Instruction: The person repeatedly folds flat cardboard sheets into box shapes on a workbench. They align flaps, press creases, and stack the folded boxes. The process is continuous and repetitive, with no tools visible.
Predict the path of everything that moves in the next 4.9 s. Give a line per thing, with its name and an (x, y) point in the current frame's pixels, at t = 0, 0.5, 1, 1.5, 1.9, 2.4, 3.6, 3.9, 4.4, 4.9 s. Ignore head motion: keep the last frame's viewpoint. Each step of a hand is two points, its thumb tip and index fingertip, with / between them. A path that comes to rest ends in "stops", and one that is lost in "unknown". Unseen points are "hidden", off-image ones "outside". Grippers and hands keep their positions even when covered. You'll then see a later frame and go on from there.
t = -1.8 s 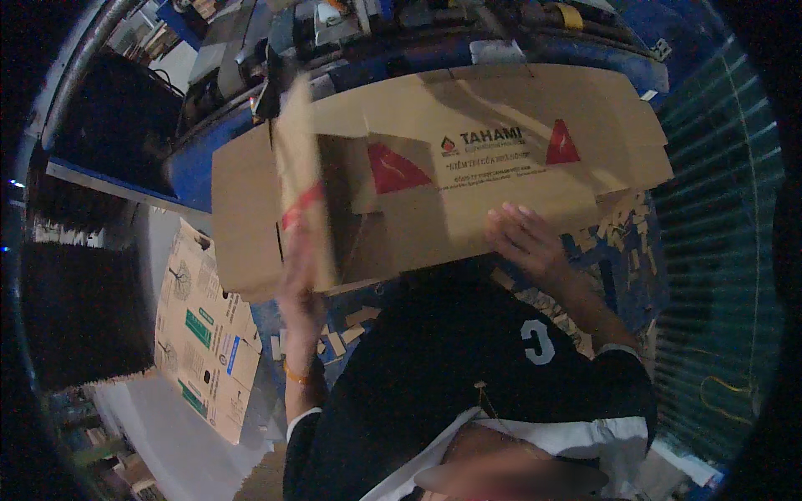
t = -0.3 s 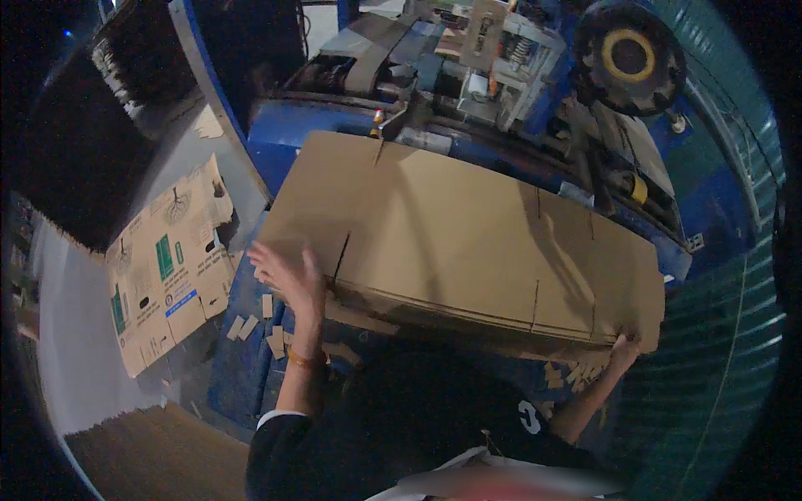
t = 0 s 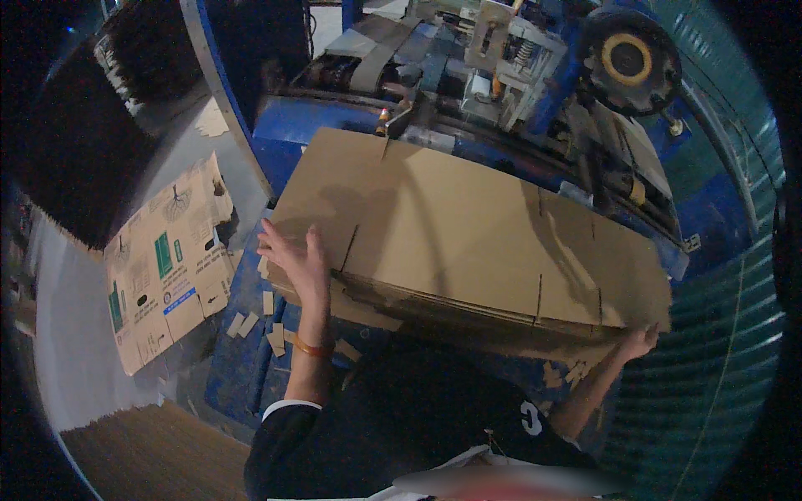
brown TAHAMI cardboard box blank: (470, 238) (488, 249) (493, 265) (519, 172) (601, 148) hidden hidden hidden hidden hidden
brown TAHAMI cardboard box blank: hidden hidden (442, 263) (442, 263) (442, 263) (445, 267) (470, 244) (461, 274) (461, 260) (490, 141)
left hand: (312, 230)/(260, 222) (305, 226)/(295, 207) (383, 291)/(416, 274) (412, 161)/(438, 137) (360, 164)/(341, 125) (260, 220)/(244, 220) (303, 215)/(296, 203) (342, 271)/(346, 249) (378, 269)/(409, 249) (427, 135)/(437, 103)
right hand: (648, 318)/(658, 317) (620, 332)/(632, 322) (511, 354)/(515, 332) (526, 224)/(526, 210) (579, 264)/(584, 243) (612, 344)/(628, 339) (665, 314)/(680, 307) (517, 352)/(513, 334) (513, 332)/(513, 309) (526, 180)/(524, 167)

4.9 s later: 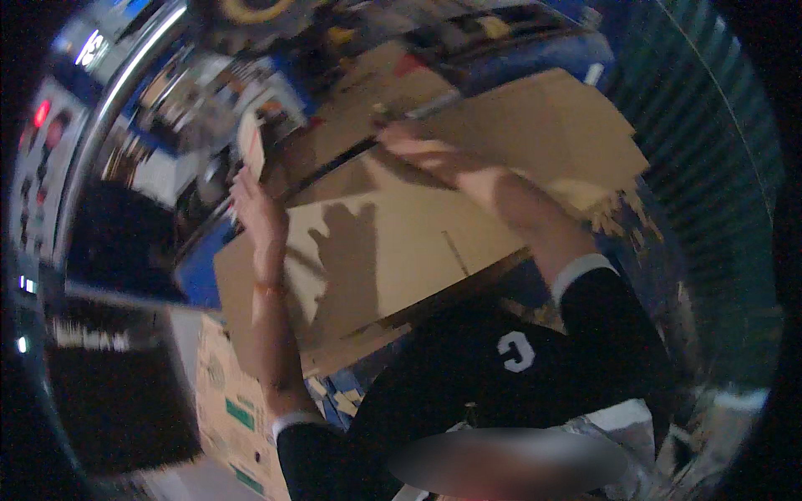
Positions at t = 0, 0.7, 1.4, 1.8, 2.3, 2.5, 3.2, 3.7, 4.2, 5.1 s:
brown TAHAMI cardboard box blank: (401, 232) (424, 221) (406, 248) (381, 208) (344, 107) (365, 50) hidden hidden hidden hidden
brown TAHAMI cardboard box blank: hidden hidden (417, 211) (417, 211) (417, 211) (417, 211) (397, 233) (412, 253) (378, 243) (366, 239)
left hand: (269, 194)/(248, 169) (252, 351)/(233, 352) (349, 340)/(356, 312) (316, 301)/(318, 268) (306, 216)/(282, 186) (258, 299)/(228, 292) (223, 353)/(224, 336) (356, 338)/(354, 309) (354, 310)/(348, 280) (279, 249)/(281, 259)
right hand: (375, 134)/(366, 123) (643, 122)/(653, 113) (456, 298)/(436, 284) (416, 262)/(393, 222) (350, 151)/(348, 125) (426, 118)/(428, 98) (635, 79)/(633, 72) (464, 313)/(446, 290) (385, 253)/(387, 233) (355, 244)/(362, 227)

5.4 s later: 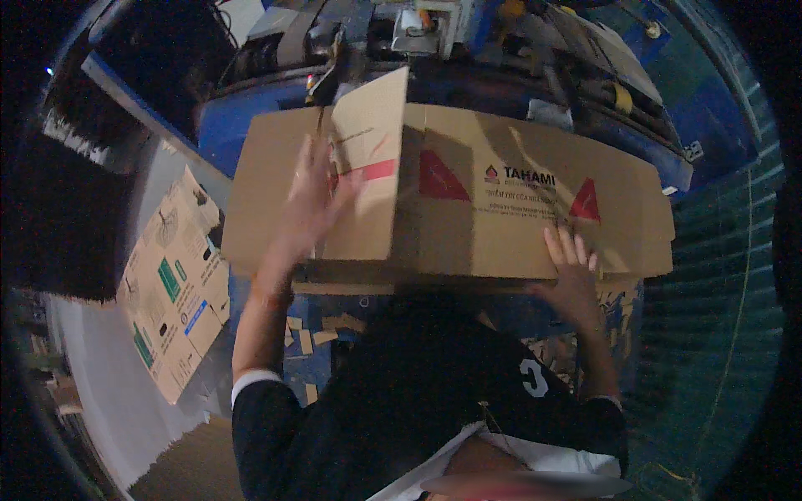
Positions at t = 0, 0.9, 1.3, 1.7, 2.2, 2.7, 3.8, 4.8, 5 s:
brown TAHAMI cardboard box blank: (457, 190) (435, 20) hidden hidden hidden hidden hidden hidden hidden
brown TAHAMI cardboard box blank: (261, 182) (261, 182) (450, 183) (462, 171) (468, 221) (467, 208) (458, 199) (464, 92) (485, 49)
left hand: (358, 186)/(333, 145) (315, 160)/(256, 147) (280, 234)/(229, 237) (216, 214)/(208, 202) (340, 269)/(352, 235) (381, 275)/(404, 239) (339, 158)/(334, 162) (405, 98)/(385, 53) (332, 154)/(272, 127)
right hand: (523, 284)/(544, 229) (605, 181)/(618, 164) (653, 242)/(656, 238) (671, 229)/(679, 237) (526, 311)/(519, 296) (503, 289)/(502, 262) (469, 218)/(477, 196) (505, 129)/(524, 104) (558, 163)/(580, 144)

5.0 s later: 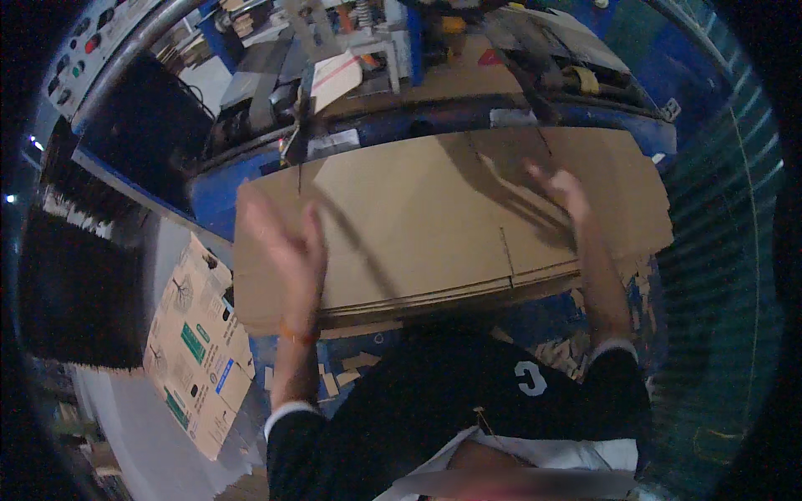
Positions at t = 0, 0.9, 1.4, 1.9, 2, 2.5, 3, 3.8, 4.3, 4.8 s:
brown TAHAMI cardboard box blank: (439, 219) (430, 227) (437, 248) (421, 185) (420, 158) (461, 69) hidden hidden hidden hidden
brown TAHAMI cardboard box blank: hidden (423, 275) (423, 275) (423, 275) (423, 275) (423, 275) (493, 227) (489, 291) (447, 263) (426, 168)
left hand: (310, 212)/(251, 199) (230, 284)/(226, 278) (332, 313)/(349, 287) (317, 242)/(327, 206) (319, 202)/(324, 166) (292, 216)/(257, 192) (225, 293)/(215, 290) (218, 278)/(212, 266) (359, 323)/(376, 292) (326, 195)/(330, 158)
right hand: (532, 166)/(551, 140) (666, 183)/(685, 175) (505, 310)/(499, 295) (497, 240)/(487, 219) (484, 207)/(472, 186) (501, 145)/(503, 128) (659, 218)/(665, 219) (677, 228)/(703, 221) (484, 328)/(471, 308) (452, 205)/(443, 184)

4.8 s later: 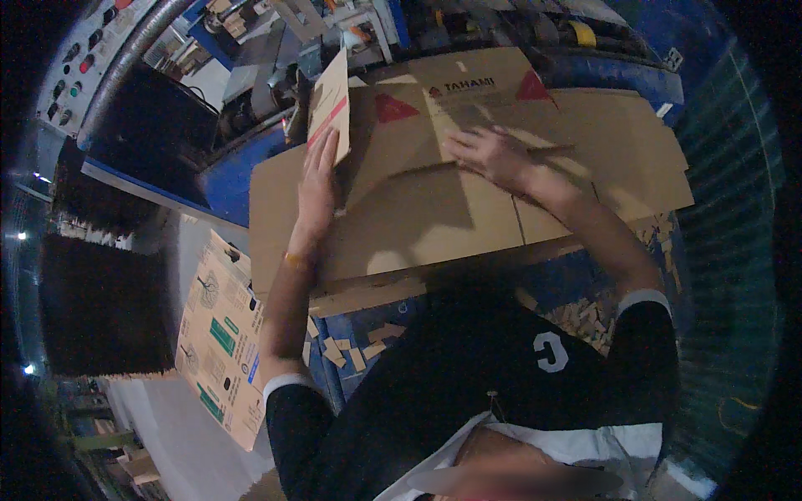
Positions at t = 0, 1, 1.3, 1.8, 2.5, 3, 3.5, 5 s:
brown TAHAMI cardboard box blank: (445, 213) (465, 183) (444, 190) (467, 199) (430, 98) (463, 7) hidden hidden
brown TAHAMI cardboard box blank: hidden hidden hidden (286, 221) (286, 221) (286, 221) (471, 166) (451, 178)
left hand: (333, 167)/(332, 130) (241, 279)/(234, 267) (253, 271)/(248, 258) (392, 284)/(418, 253) (340, 150)/(347, 117) (283, 216)/(254, 194) (268, 270)/(240, 281) (388, 257)/(394, 231)
right hand: (460, 163)/(448, 143) (712, 153)/(709, 147) (634, 196)/(647, 171) (475, 286)/(472, 260) (413, 162)/(407, 126) (583, 91)/(591, 88) (686, 144)/(685, 139) (427, 175)/(429, 182)

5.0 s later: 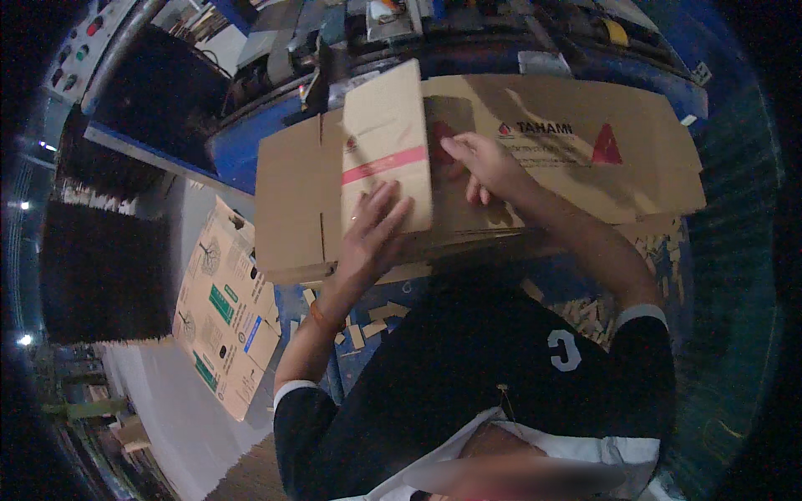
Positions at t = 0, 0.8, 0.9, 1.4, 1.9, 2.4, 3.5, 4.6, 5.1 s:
brown TAHAMI cardboard box blank: (470, 157) (462, 149) (469, 148) (461, 147) (441, 57) hidden hidden hidden hidden
brown TAHAMI cardboard box blank: (294, 200) (294, 200) (294, 200) (294, 200) (294, 200) (492, 158) (468, 163) (471, 158) (469, 180)
left hand: (400, 231)/(409, 204) (341, 145)/(343, 154) (341, 145)/(339, 154) (392, 219)/(366, 164) (356, 88)/(351, 60) (257, 229)/(233, 233) (268, 256)/(249, 267) (247, 222)/(249, 212) (377, 249)/(400, 222)
right hand: (447, 149)/(448, 157) (410, 147)/(419, 158) (420, 150)/(431, 158) (569, 220)/(583, 177) (526, 98)/(527, 76) (691, 168)/(703, 179) (643, 223)/(644, 216) (685, 162)/(705, 158) (530, 250)/(529, 225)

